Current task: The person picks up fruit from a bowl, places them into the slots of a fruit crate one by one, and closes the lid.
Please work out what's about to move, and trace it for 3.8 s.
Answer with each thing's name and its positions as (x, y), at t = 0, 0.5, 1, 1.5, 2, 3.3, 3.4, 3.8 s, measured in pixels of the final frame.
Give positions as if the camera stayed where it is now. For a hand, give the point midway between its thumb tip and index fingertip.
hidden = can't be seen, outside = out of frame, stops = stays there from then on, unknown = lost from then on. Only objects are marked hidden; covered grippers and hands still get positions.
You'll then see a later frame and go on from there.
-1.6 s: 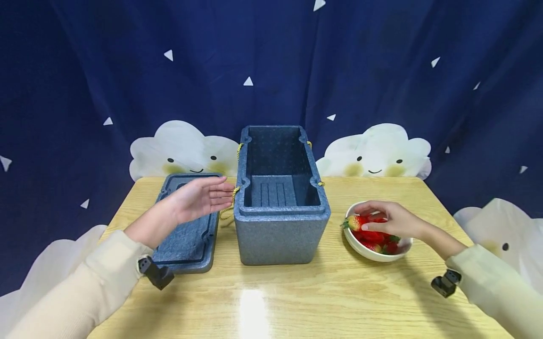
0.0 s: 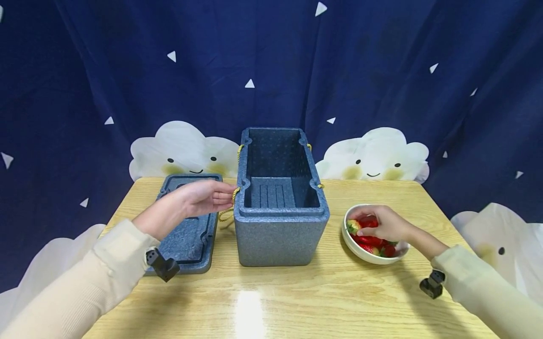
strawberry with pale top and green leaves: (357, 226) (356, 219) (356, 207) (356, 198) (355, 184) (339, 159) (337, 157) (327, 147)
right hand: (354, 227) (358, 219) (360, 207) (361, 195) (360, 181) (344, 156) (342, 153) (332, 142)

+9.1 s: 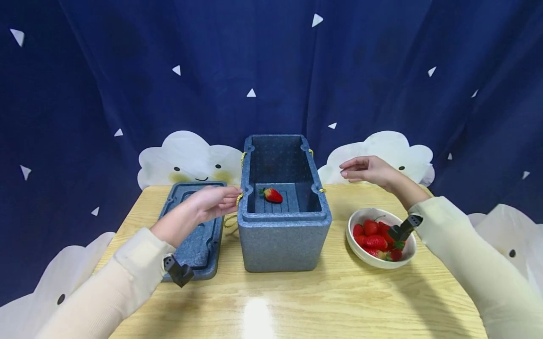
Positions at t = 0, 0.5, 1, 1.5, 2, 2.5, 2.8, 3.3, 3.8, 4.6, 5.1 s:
round red strawberry with thin stem: (386, 231) (386, 231) (386, 231) (386, 231) (386, 231) (387, 228) (386, 222) (379, 209) (369, 199) (359, 186) (349, 184)
right hand: (344, 172) (363, 196) (384, 212) (391, 226) (389, 233) (393, 228) (392, 220) (383, 209) (374, 198) (362, 186) (353, 185)

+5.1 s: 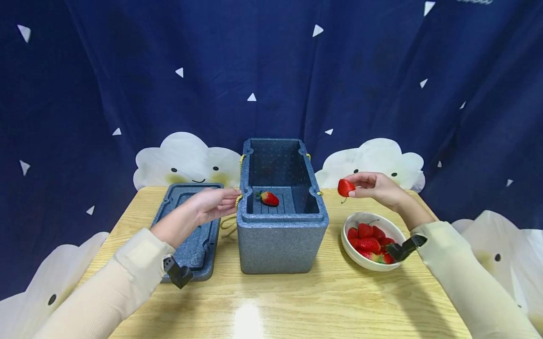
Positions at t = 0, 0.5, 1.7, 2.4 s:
round red strawberry with thin stem: (345, 187) (338, 182) (322, 162) (312, 146)
right hand: (349, 188) (343, 182) (325, 161) (314, 145)

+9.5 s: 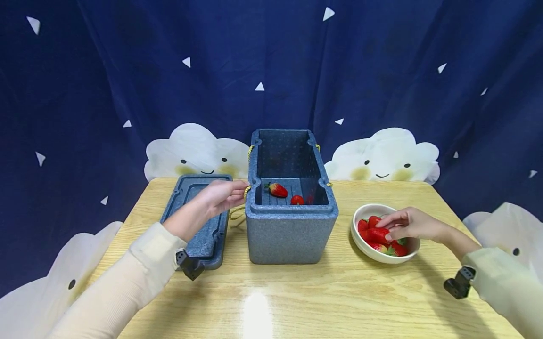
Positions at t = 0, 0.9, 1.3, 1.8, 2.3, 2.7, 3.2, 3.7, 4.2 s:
long red strawberry: (379, 235) (371, 210) (368, 202) (364, 190) (356, 177) (351, 170) (342, 163) (330, 156) (321, 146)
right hand: (384, 233) (378, 208) (374, 199) (370, 189) (362, 174) (357, 167) (348, 158) (335, 152) (326, 141)

